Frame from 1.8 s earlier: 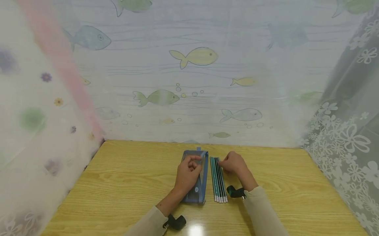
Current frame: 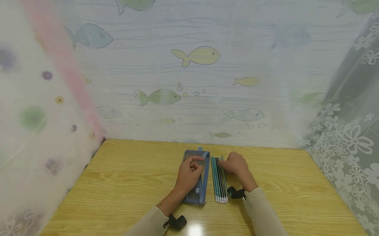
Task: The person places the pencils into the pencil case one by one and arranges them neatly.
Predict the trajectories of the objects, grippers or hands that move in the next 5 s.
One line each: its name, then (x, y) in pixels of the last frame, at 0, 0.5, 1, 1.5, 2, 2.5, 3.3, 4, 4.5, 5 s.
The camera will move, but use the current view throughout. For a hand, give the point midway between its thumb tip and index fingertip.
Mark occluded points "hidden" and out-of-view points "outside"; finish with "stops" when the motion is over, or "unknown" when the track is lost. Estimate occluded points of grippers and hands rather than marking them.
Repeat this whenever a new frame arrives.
green striped pencil: (225, 178) (224, 176) (221, 174) (217, 174) (215, 174) (211, 173) (205, 174) (204, 176) hidden hidden
right hand: (223, 164) (223, 161) (219, 161) (214, 162) (213, 162) (210, 161) (205, 164) (204, 165) (207, 161) (213, 162)

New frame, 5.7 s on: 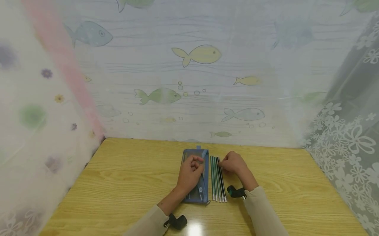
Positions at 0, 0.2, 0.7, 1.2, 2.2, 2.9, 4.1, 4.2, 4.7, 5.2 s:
black striped pencil: (223, 179) (223, 179) (224, 178) (226, 179) (221, 177) (214, 175) (206, 174) stops
right hand: (221, 167) (221, 168) (220, 167) (222, 167) (218, 164) (212, 163) (205, 161) stops

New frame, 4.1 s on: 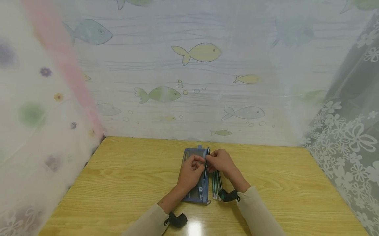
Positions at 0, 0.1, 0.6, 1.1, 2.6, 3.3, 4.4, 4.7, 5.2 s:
right hand: (205, 160) (205, 160) (204, 160) (203, 162) (221, 164) (220, 168) (221, 165) stops

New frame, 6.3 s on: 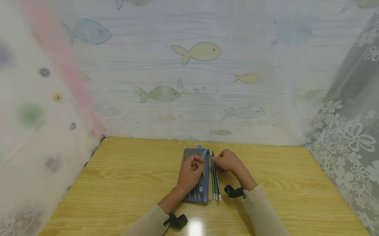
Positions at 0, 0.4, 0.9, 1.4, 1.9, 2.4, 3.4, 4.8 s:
black striped pencil: (216, 176) (214, 175) (212, 176) (210, 176) (208, 175) (206, 175) hidden hidden
right hand: (213, 163) (212, 164) (209, 164) (208, 162) (206, 161) (206, 160) (210, 160) (217, 166)

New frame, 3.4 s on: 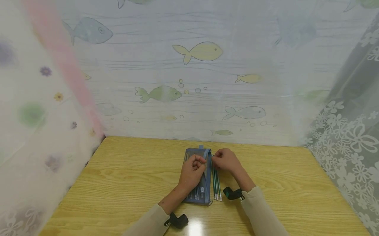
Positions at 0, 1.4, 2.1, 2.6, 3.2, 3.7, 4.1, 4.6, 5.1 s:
green striped pencil: (219, 178) (219, 178) (223, 177) (222, 177) (220, 175) (217, 176) (215, 175) (213, 176) (210, 176)
right hand: (211, 160) (218, 166) (219, 166) (218, 164) (218, 163) (215, 164) (215, 163) (213, 163) (211, 164)

